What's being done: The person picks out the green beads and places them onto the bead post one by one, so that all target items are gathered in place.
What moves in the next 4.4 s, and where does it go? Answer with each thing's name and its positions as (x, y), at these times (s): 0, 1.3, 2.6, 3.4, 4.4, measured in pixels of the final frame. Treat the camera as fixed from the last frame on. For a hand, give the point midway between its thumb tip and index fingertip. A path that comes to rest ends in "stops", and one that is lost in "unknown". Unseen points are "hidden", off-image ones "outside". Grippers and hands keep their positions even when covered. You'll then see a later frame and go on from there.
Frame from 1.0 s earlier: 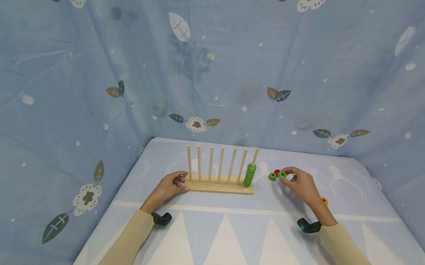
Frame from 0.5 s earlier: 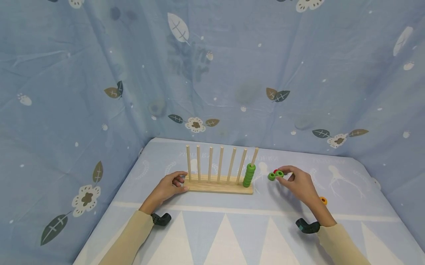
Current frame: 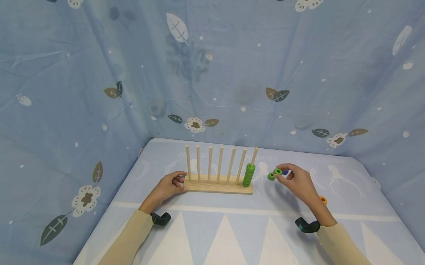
green wooden bead: (278, 172) (273, 169) (271, 160) (270, 156) (266, 149)
right hand: (276, 173) (270, 169) (268, 161) (267, 157) (264, 151)

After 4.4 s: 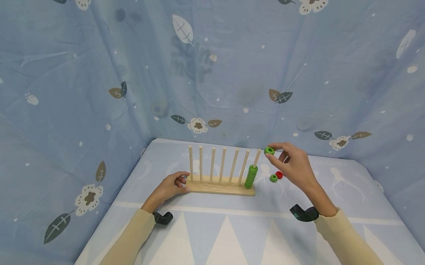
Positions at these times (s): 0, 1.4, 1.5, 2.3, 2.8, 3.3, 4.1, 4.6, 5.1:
green wooden bead: (269, 151) (263, 148) (262, 148) (255, 164) stops
right hand: (267, 152) (260, 149) (259, 150) (259, 151) (265, 155) (271, 163) (274, 171) (274, 173) (274, 175)

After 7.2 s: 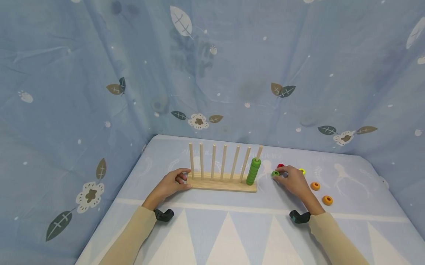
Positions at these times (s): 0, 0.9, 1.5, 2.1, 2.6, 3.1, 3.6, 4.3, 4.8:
green wooden bead: (276, 174) (278, 172) (277, 171) (276, 169) (276, 166) (277, 164) (277, 162) stops
right hand: (274, 176) (276, 173) (275, 171) (275, 170) (275, 167) (274, 165) (274, 163) (274, 161) (274, 160)

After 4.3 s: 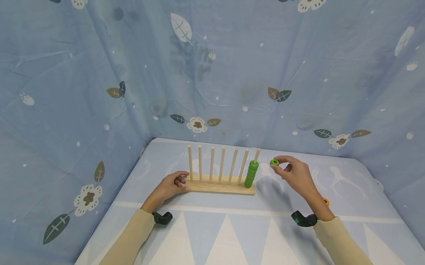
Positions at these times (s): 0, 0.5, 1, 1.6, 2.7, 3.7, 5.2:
green wooden bead: (274, 163) (274, 161) (273, 160) (272, 156) (271, 153) (267, 149) (259, 148)
right hand: (272, 163) (271, 162) (271, 160) (270, 157) (268, 153) (264, 150) (257, 150)

